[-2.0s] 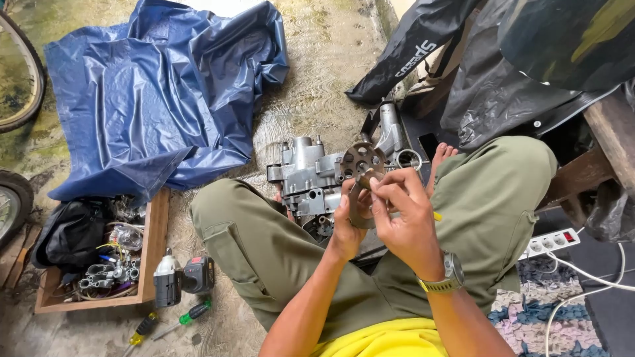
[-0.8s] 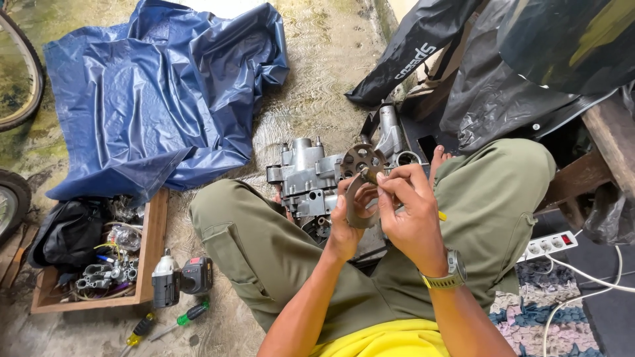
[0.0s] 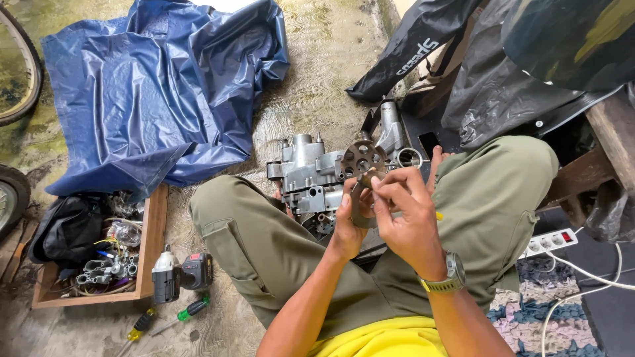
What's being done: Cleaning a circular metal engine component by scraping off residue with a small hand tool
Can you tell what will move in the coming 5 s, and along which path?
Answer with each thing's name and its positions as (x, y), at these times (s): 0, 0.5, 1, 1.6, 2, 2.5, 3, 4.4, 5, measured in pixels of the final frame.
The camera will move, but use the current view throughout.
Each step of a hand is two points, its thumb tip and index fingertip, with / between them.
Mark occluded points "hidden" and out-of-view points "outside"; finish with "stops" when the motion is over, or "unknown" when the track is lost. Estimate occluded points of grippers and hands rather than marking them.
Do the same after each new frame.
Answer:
left hand: (344, 197)/(368, 181) (337, 198)/(364, 180) (329, 196)/(356, 177) (335, 197)/(360, 177) (338, 196)/(363, 178) stops
right hand: (378, 186)/(377, 192) (390, 180)/(387, 186) (377, 187)/(373, 189) (380, 186)/(377, 189) (383, 183)/(381, 188) (379, 185)/(377, 188) (383, 182)/(381, 188) (380, 183)/(377, 188) (378, 185)/(376, 190)

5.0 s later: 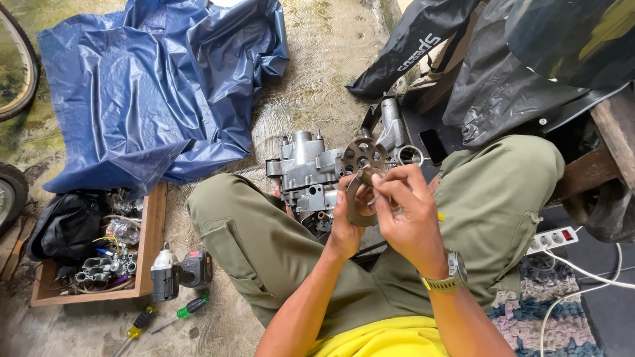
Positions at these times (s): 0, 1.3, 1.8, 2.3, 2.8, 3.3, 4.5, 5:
circular metal ring component: (363, 198) (364, 198) (363, 199) (363, 199) (359, 197) (349, 193) (355, 190) (356, 191)
left hand: (337, 196)/(364, 179) (338, 195)/(364, 180) (338, 195)/(364, 179) (336, 196)/(364, 179) (330, 195)/(361, 175) (320, 188)/(351, 170) (324, 185)/(353, 163) (325, 187)/(355, 164)
right hand: (377, 184)/(375, 189) (374, 185)/(371, 191) (378, 185)/(375, 191) (374, 187)/(371, 191) (378, 184)/(376, 189) (364, 185)/(362, 190) (374, 179)/(370, 177) (375, 177)/(371, 174)

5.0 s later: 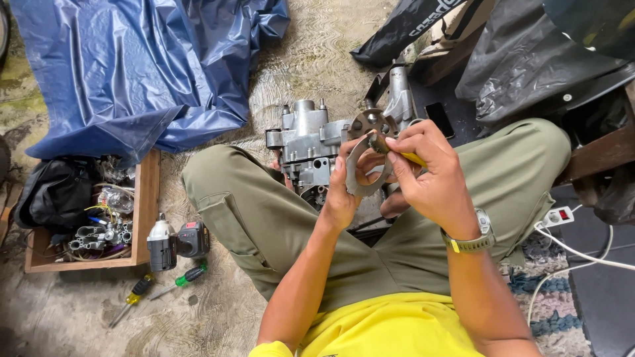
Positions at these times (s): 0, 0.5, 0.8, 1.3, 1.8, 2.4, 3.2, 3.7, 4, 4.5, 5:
right hand: (391, 151)/(387, 148) (381, 161)/(379, 162) (386, 156)/(384, 159) (392, 151)/(389, 155) (394, 150)/(392, 156) (383, 158)/(382, 167) (383, 160)/(382, 170) (383, 159)/(382, 168) (386, 158)/(384, 166) stops

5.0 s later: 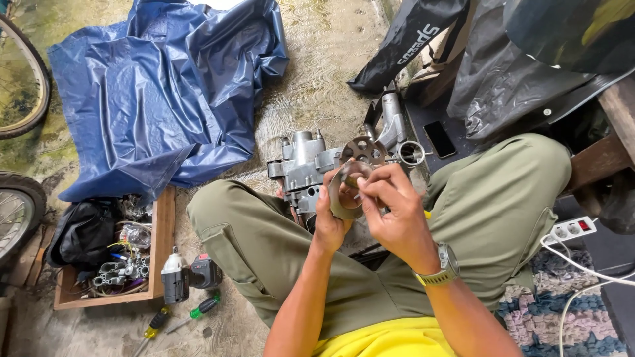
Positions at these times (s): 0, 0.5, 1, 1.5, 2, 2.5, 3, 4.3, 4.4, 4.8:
yellow-handled scraper knife: (378, 190) (378, 191) (388, 185) (390, 185) (390, 184) (387, 187) (386, 192) (379, 198) stops
right hand: (362, 183)/(362, 190) (361, 185)/(361, 193) (372, 177)/(372, 185) (379, 178)/(377, 181) (376, 179)/(372, 185) (378, 179)/(373, 182) (374, 177)/(372, 182) (366, 181)/(367, 187) stops

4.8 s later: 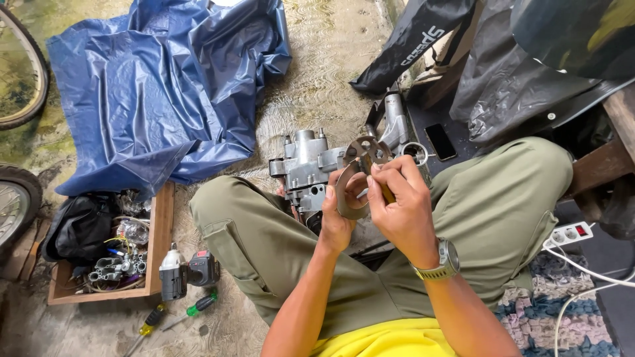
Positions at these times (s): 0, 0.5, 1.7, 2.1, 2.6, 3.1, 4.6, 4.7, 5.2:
yellow-handled scraper knife: (386, 191) (384, 196) (385, 194) (385, 195) (382, 187) (377, 185) stops
left hand: (325, 189)/(352, 174) (326, 188)/(353, 171) (323, 187)/(352, 172) (325, 187)/(353, 172) (325, 181)/(354, 168) (323, 174)/(351, 162) (322, 179)/(350, 165) stops

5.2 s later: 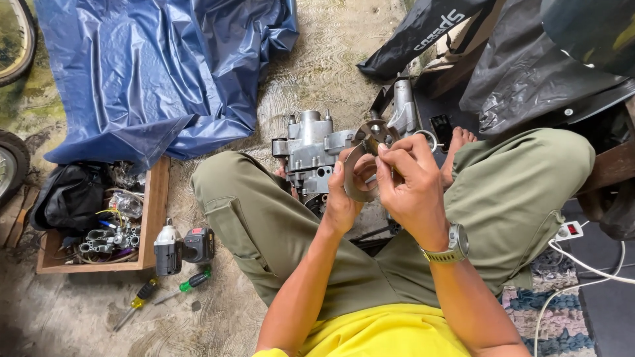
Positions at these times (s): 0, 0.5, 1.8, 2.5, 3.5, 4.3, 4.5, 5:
yellow-handled scraper knife: (392, 170) (391, 171) (400, 169) (405, 168) (407, 173) (414, 174) (406, 178) (405, 179)
right hand: (381, 154)/(380, 162) (381, 158)/(381, 166) (389, 154)/(389, 159) (394, 153)/(393, 161) (389, 161)/(391, 173) (395, 162)/(394, 174) (384, 165)/(383, 177) (385, 163)/(385, 173)

